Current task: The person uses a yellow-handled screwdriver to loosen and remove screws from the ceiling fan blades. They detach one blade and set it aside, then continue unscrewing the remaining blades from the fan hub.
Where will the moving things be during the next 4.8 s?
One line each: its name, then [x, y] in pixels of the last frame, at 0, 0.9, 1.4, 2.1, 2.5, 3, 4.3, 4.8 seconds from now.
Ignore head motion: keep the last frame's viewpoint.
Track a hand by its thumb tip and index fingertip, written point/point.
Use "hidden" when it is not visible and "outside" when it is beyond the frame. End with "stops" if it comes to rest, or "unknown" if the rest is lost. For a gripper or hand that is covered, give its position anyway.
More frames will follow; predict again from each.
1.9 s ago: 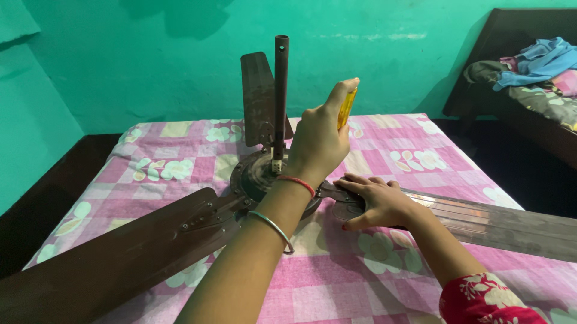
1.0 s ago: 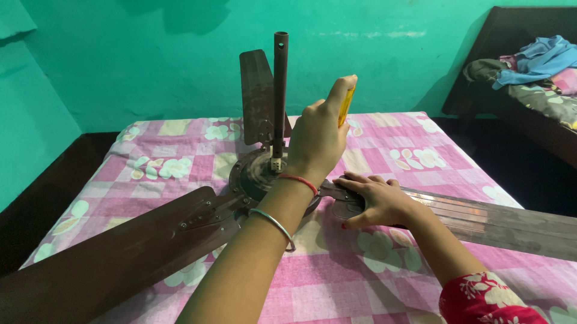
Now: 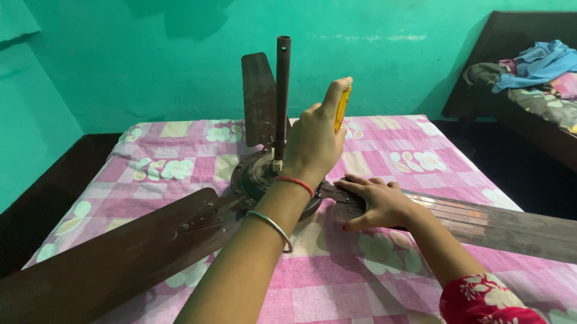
right hand: [350, 234]/[339, 183] [350, 234]/[339, 184] [350, 233]/[339, 182] [350, 234]/[339, 183] [351, 234]/[338, 183] [349, 234]/[338, 184] [349, 234]/[338, 184] [334, 214]/[338, 181]

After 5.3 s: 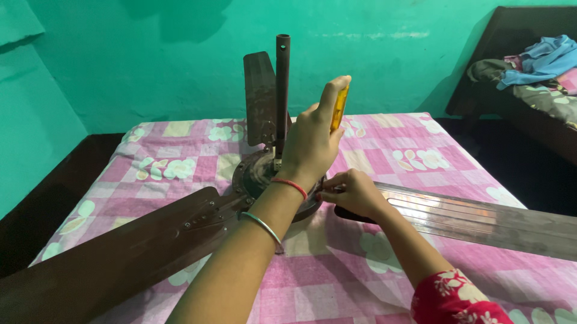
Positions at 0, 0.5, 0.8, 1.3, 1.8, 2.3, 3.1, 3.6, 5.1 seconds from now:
yellow-handled screwdriver: [337, 117] [344, 118] [344, 119] [340, 120] [338, 122] [316, 127] [155, 109] [164, 142] [178, 195]
left hand: [345, 126]/[345, 77] [343, 124]/[352, 77] [350, 129]/[350, 84] [346, 124]/[346, 83] [345, 129]/[346, 82] [334, 137]/[316, 87] [186, 110]/[101, 74] [162, 164]/[156, 120] [165, 203]/[165, 194]
right hand: [321, 197]/[319, 188] [322, 195]/[323, 189] [321, 196]/[321, 189] [321, 196]/[320, 188] [321, 195]/[323, 191] [320, 195]/[320, 191] [255, 170]/[256, 161] [200, 179]/[200, 172] [207, 178]/[200, 168]

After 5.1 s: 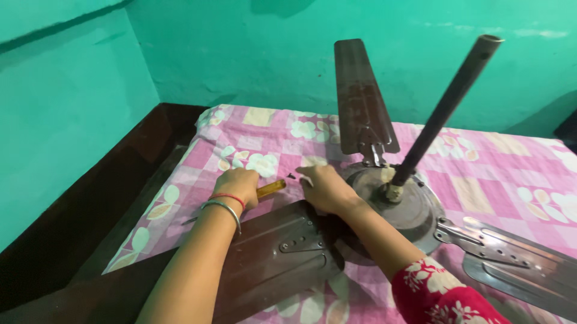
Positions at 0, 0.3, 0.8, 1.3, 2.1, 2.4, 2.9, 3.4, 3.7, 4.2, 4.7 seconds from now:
yellow-handled screwdriver: [263, 191] [265, 186] [384, 140] [522, 179] [524, 181] [520, 166] [500, 161] [517, 165] [512, 161] [503, 159] [509, 158]
left hand: [250, 198]/[250, 188] [251, 186]/[253, 185] [381, 159]/[379, 128] [513, 191]/[552, 125] [507, 198]/[567, 130] [512, 185]/[555, 113] [501, 178]/[525, 110] [512, 182]/[554, 116] [511, 179]/[546, 113] [502, 177]/[534, 109] [507, 177]/[542, 108]
right hand: [302, 182]/[295, 169] [321, 204]/[309, 178] [436, 238]/[427, 210] [437, 261]/[455, 210] [441, 278]/[450, 207] [440, 269]/[449, 205] [437, 268]/[447, 205] [440, 269]/[447, 207] [438, 269]/[448, 206] [438, 270]/[448, 206] [441, 275]/[451, 208]

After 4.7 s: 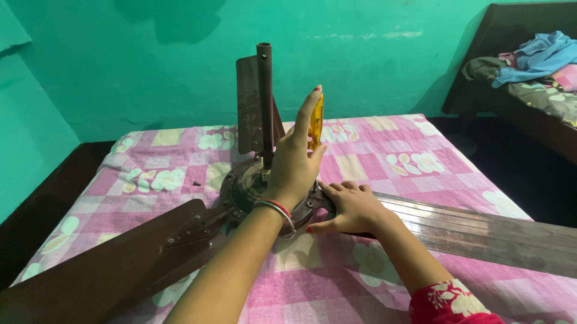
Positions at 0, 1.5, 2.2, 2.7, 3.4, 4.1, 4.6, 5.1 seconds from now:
yellow-handled screwdriver: [316, 131] [330, 127] [327, 124] [325, 125] [324, 122] [315, 122] [324, 124] [322, 124]
brown metal fan blade: [481, 233] [473, 236] [463, 225] [447, 198] [430, 169] [425, 163] [433, 164] [432, 164]
left hand: [327, 146]/[314, 91] [336, 142]/[336, 87] [327, 134]/[331, 82] [325, 132]/[328, 86] [324, 134]/[328, 85] [320, 129]/[321, 86] [333, 134]/[330, 86] [331, 133]/[326, 85]
right hand: [314, 236]/[324, 181] [329, 250]/[325, 186] [355, 243]/[327, 188] [358, 239]/[348, 187] [428, 180]/[409, 174] [368, 186]/[361, 183] stops

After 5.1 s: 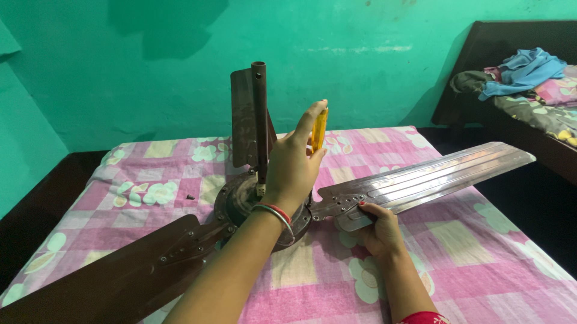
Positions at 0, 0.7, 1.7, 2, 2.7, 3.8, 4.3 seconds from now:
yellow-handled screwdriver: [318, 140] [317, 135] [325, 133] [328, 130] [329, 126] [324, 132] [324, 130]
left hand: [328, 148]/[323, 101] [325, 136]/[321, 99] [335, 137]/[333, 99] [330, 132]/[332, 100] [329, 129]/[336, 92] [336, 133]/[339, 97] [328, 132]/[334, 95]

